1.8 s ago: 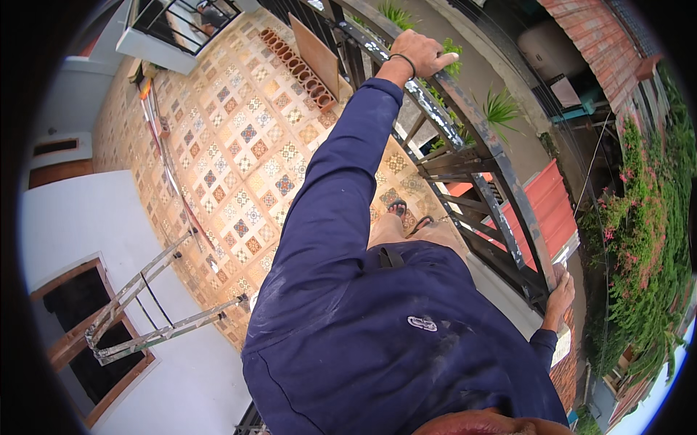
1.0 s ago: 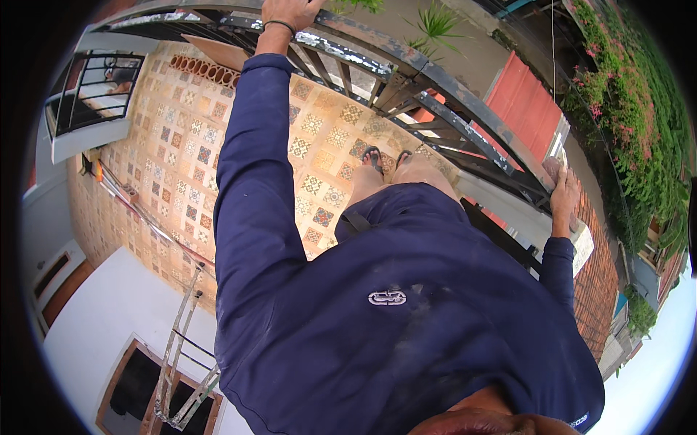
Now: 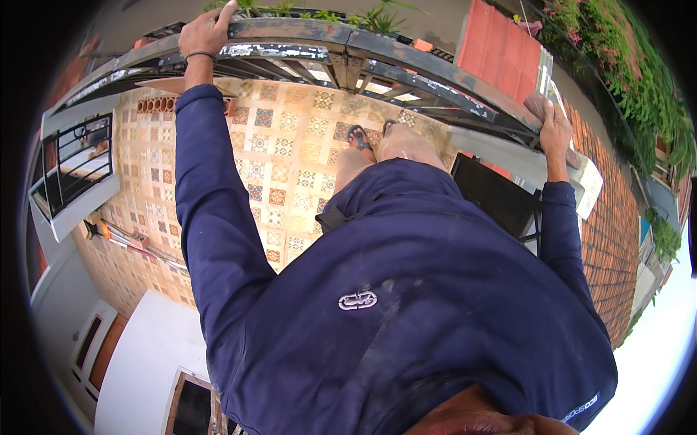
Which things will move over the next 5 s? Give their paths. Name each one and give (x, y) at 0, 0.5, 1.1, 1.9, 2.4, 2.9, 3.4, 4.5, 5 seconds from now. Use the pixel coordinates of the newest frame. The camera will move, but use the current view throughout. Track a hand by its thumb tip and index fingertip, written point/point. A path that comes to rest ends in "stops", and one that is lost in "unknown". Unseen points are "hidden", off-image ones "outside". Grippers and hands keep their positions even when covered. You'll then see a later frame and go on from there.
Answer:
left hand: (231, 4)/(222, 16) (233, 6)/(223, 12) (230, 6)/(220, 12) (224, 15)/(214, 31) (222, 11)/(214, 33) stops

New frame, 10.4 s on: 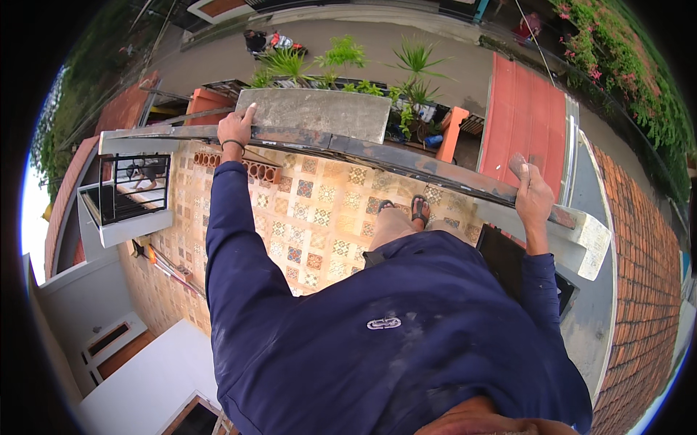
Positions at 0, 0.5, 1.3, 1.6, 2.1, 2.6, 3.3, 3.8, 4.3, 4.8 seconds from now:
reddish-brown piece of sandpaper: (517, 164) (518, 164) (517, 167) (519, 161) (518, 160) (513, 177) (586, 246) (578, 243) (572, 247) (574, 237)
right hand: (525, 167)/(524, 167) (524, 168)/(524, 170) (520, 171)/(520, 173) (523, 168)/(522, 174) (523, 167)/(522, 176) (499, 190)/(508, 175) (583, 242)/(591, 239) (573, 241)/(580, 236) (564, 252)/(571, 248) (565, 237)/(574, 231)

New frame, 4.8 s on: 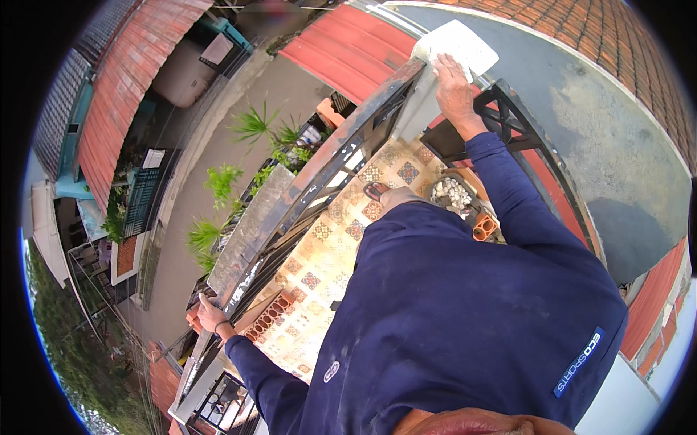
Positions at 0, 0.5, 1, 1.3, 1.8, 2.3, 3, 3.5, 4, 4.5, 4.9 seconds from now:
reddish-brown piece of sandpaper: (441, 65) (437, 53) (443, 52) (443, 53) (434, 47) (435, 53) (429, 46) (490, 48) (540, 92) (565, 128) hidden
left hand: (200, 292)/(211, 300) (200, 293)/(214, 300) (201, 294)/(215, 303) (202, 295)/(216, 302) (201, 295)/(216, 302) (201, 295)/(215, 302) (202, 295)/(215, 303) (200, 299)/(214, 306) (201, 298)/(214, 309) (199, 292)/(207, 304) (195, 297)/(194, 295)
right hand: (437, 74)/(434, 62) (451, 70)/(428, 53) (455, 74)/(432, 59) (454, 77)/(433, 62) (453, 76)/(434, 63) (454, 76)/(433, 65) (450, 69)/(430, 62) (493, 68)/(484, 52) (538, 99)/(539, 90) (565, 131)/(567, 127) (561, 128)/(564, 126)

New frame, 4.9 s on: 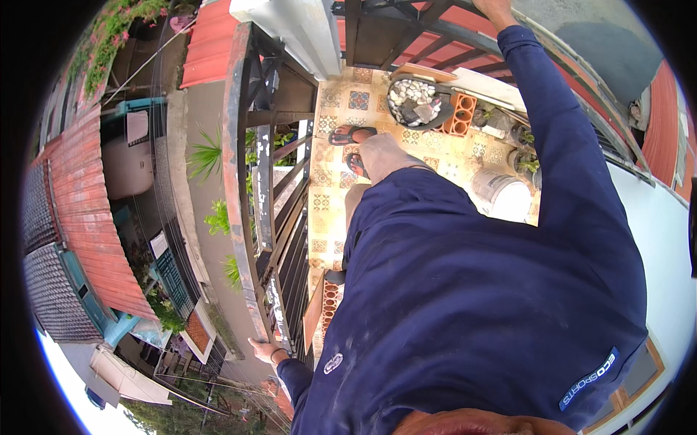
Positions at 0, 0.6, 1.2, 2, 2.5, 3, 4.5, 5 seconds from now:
reddish-brown piece of sandpaper: hidden hidden (461, 66) (454, 192) (439, 160) (449, 123) (494, 216) (500, 248)
left hand: (252, 339)/(252, 338) (247, 343)/(243, 342) (318, 270)/(321, 269) (443, 185)/(448, 184) (452, 146)/(447, 143) (463, 115)/(459, 104) (573, 66)/(588, 65) (548, 56)/(572, 52)
right hand: outside outside (471, 87)/(469, 75) (467, 195)/(473, 179) (463, 184)/(462, 185) (460, 196)/(455, 198) (501, 215)/(497, 210) (507, 249)/(504, 244)

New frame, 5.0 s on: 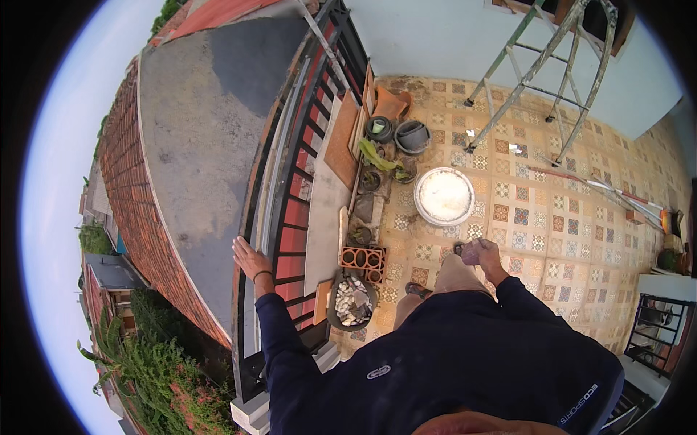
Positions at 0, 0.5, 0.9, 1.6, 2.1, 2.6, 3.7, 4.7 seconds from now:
reddish-brown piece of sandpaper: (470, 253) (513, 235) (523, 215) (514, 200) (585, 194) (609, 196) hidden hidden
left hand: (255, 252)/(236, 237) (298, 234)/(286, 238) (440, 251)/(436, 252) (511, 191)/(512, 192) (584, 179)/(582, 184) (610, 187)/(607, 190) (599, 151)/(598, 151) (655, 91)/(654, 79)
right hand: (473, 242)/(467, 246) (517, 223)/(512, 229) (527, 202)/(523, 204) (522, 193)/(519, 194) (591, 190)/(590, 186) (612, 192)/(609, 191) (616, 220)/(611, 225) (643, 222)/(640, 225)

